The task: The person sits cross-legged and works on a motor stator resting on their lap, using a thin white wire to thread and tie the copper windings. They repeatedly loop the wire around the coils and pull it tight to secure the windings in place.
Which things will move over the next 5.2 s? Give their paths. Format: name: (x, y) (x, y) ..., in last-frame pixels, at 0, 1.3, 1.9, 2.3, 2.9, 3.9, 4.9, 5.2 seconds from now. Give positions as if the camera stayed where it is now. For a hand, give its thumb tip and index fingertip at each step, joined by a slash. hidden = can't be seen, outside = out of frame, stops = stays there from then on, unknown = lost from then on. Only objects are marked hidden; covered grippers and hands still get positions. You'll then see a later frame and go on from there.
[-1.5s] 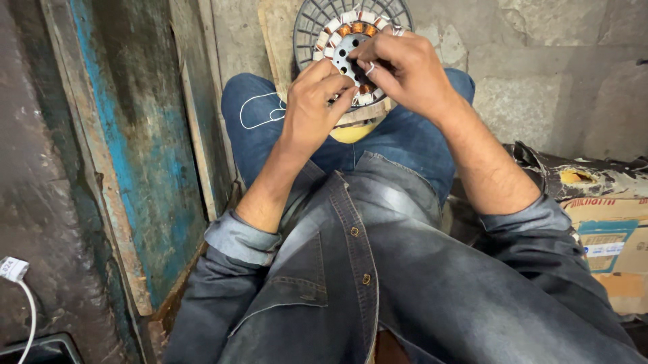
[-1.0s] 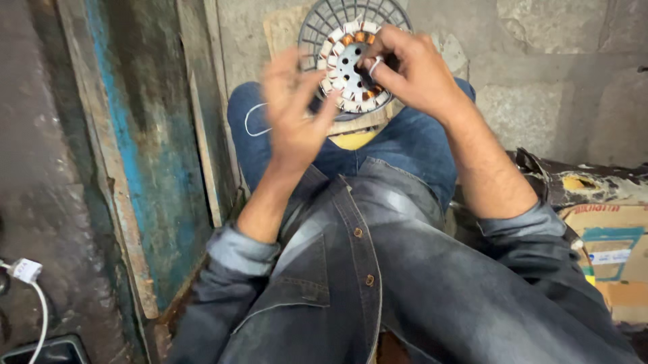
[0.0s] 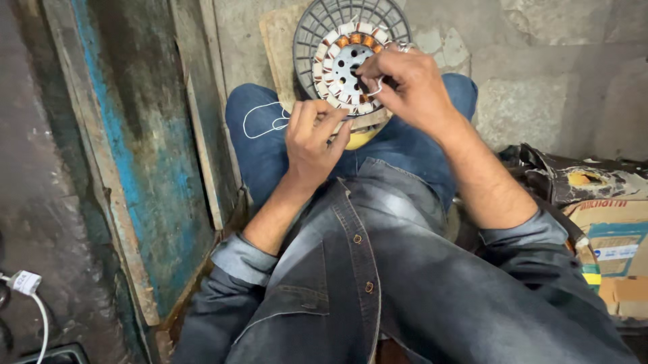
thin white wire: (377, 89) (370, 78) (361, 79) (371, 69) (377, 64) (399, 64) (380, 74) (385, 70)
left hand: (349, 123)/(346, 110) (342, 117)/(347, 102) (344, 118)/(338, 115) (345, 119)/(341, 117) (135, 119)/outside (362, 50)/(352, 47) (358, 79)/(349, 79) (354, 93)/(340, 91)
right hand: (367, 82)/(371, 77) (368, 80)/(366, 76) (362, 82)/(364, 77) (368, 70)/(363, 66) (370, 55)/(364, 50) (393, 51)/(394, 48) (379, 61)/(379, 59) (389, 59)/(390, 59)

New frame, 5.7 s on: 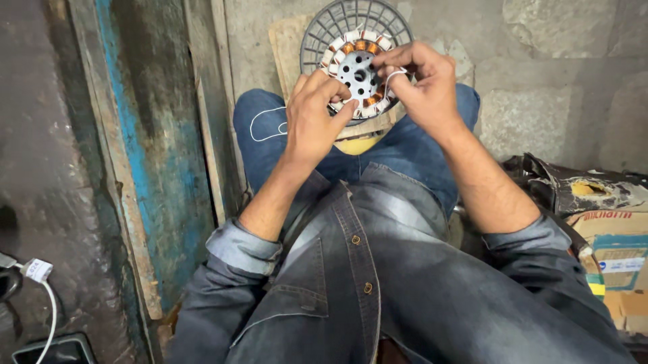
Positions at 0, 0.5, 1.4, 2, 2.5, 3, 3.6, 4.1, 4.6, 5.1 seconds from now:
thin white wire: (388, 79) (392, 70) (401, 90) (417, 88) (420, 86) (410, 89) (391, 103) (385, 116) (386, 110) (380, 93)
round motor stator with copper windings: (359, 75) (357, 69) (355, 68) (347, 69) (347, 69) (361, 72) (360, 76) stops
left hand: (353, 103)/(346, 97) outside (370, 81)/(368, 87) (324, 49)/(288, 10) (302, 46)/(274, 4) (375, 87)/(372, 84) (362, 104)/(348, 96) (363, 106)/(355, 102) stops
right hand: (392, 70)/(392, 70) (392, 52)/(389, 51) (398, 80)/(404, 77) (415, 77)/(422, 78) (416, 76)/(424, 77) (406, 80)/(413, 81) (386, 90)/(396, 93) (381, 99)/(391, 104) (382, 96)/(393, 100) (371, 87)/(379, 84)

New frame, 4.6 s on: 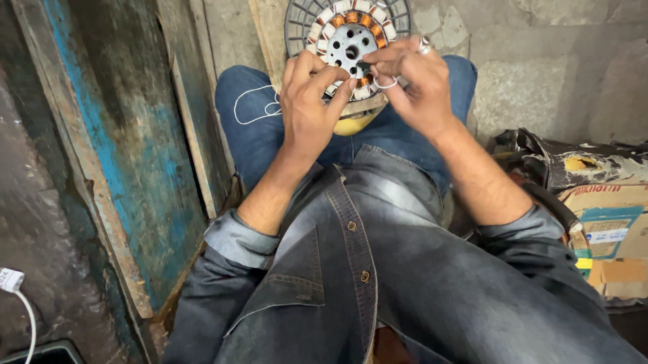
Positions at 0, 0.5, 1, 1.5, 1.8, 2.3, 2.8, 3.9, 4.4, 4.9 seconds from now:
thin white wire: (380, 86) (373, 66) (372, 67) (354, 64) (356, 61) (356, 51) (354, 49) (378, 103) (370, 80) (361, 73)
left hand: (354, 81)/(347, 78) (353, 84)/(345, 79) (352, 86)/(344, 79) (353, 86)/(345, 80) (354, 90)/(347, 83) (351, 87)/(345, 80) (337, 108)/(332, 95) (352, 80)/(348, 75) (347, 76)/(343, 70) (345, 95)/(346, 81)
right hand: (375, 70)/(387, 75) (364, 60)/(372, 56) (370, 60)/(368, 59) (359, 61)/(358, 49) (358, 52)/(358, 43) (357, 43)/(363, 37) (356, 43)/(357, 38) (371, 82)/(375, 80) (361, 63)/(362, 58) (359, 63)/(362, 54)

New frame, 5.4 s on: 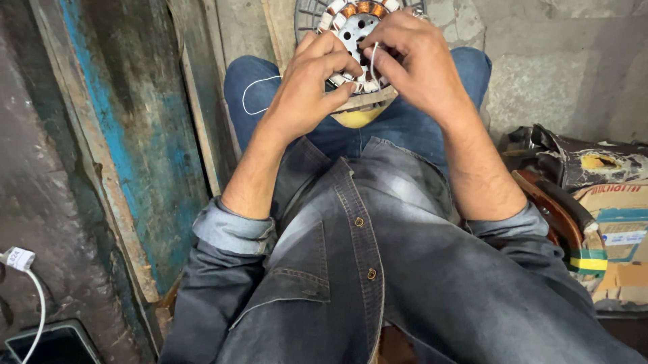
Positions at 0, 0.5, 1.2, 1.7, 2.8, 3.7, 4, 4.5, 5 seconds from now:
thin white wire: (373, 63) (388, 50) (410, 78) (397, 81) (389, 68) (390, 62) (389, 60) (376, 50) (385, 54)
left hand: (353, 88)/(355, 74) (334, 86)/(347, 74) (375, 66)/(372, 59) (361, 61)/(358, 59) (369, 66)/(363, 70) (365, 66)/(349, 51) (365, 70)/(350, 62) stops
right hand: (375, 54)/(371, 48) (386, 30)/(383, 29) (408, 57)/(412, 56) (389, 67)/(393, 56) (390, 66)/(389, 56) (393, 52)/(391, 43) (393, 50)/(384, 41) (386, 39)/(374, 31) (394, 44)/(382, 36)

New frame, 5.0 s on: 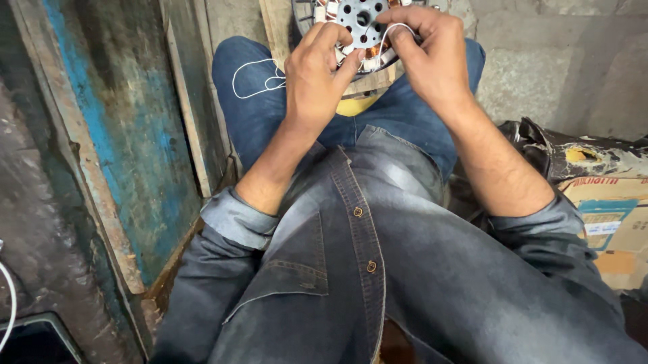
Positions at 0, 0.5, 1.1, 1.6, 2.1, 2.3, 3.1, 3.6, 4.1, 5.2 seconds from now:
thin white wire: (385, 36) (392, 34) (386, 33) (376, 36) (372, 38) (376, 45) (377, 44) (377, 44) (374, 46) (378, 52)
right hand: (395, 26)/(383, 18) (400, 23)/(386, 18) (391, 26)/(380, 26) (383, 30)/(377, 23) (377, 41)/(370, 33) (380, 36)/(368, 27) unknown

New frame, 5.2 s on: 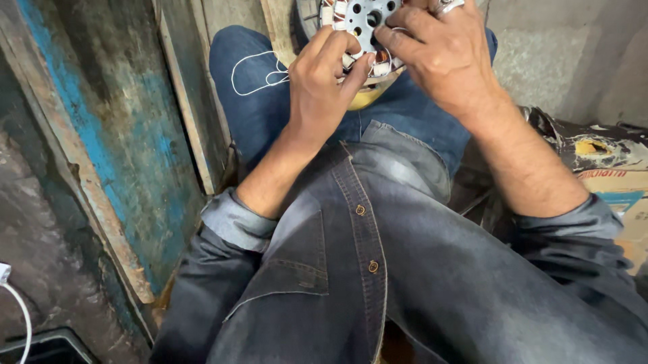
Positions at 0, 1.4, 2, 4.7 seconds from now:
left hand: (372, 55)/(354, 52) (365, 56)/(352, 51) (373, 44)/(363, 40) (381, 27)/(359, 34)
right hand: (401, 49)/(385, 35) (392, 34)/(379, 27) (397, 42)/(396, 37) unknown

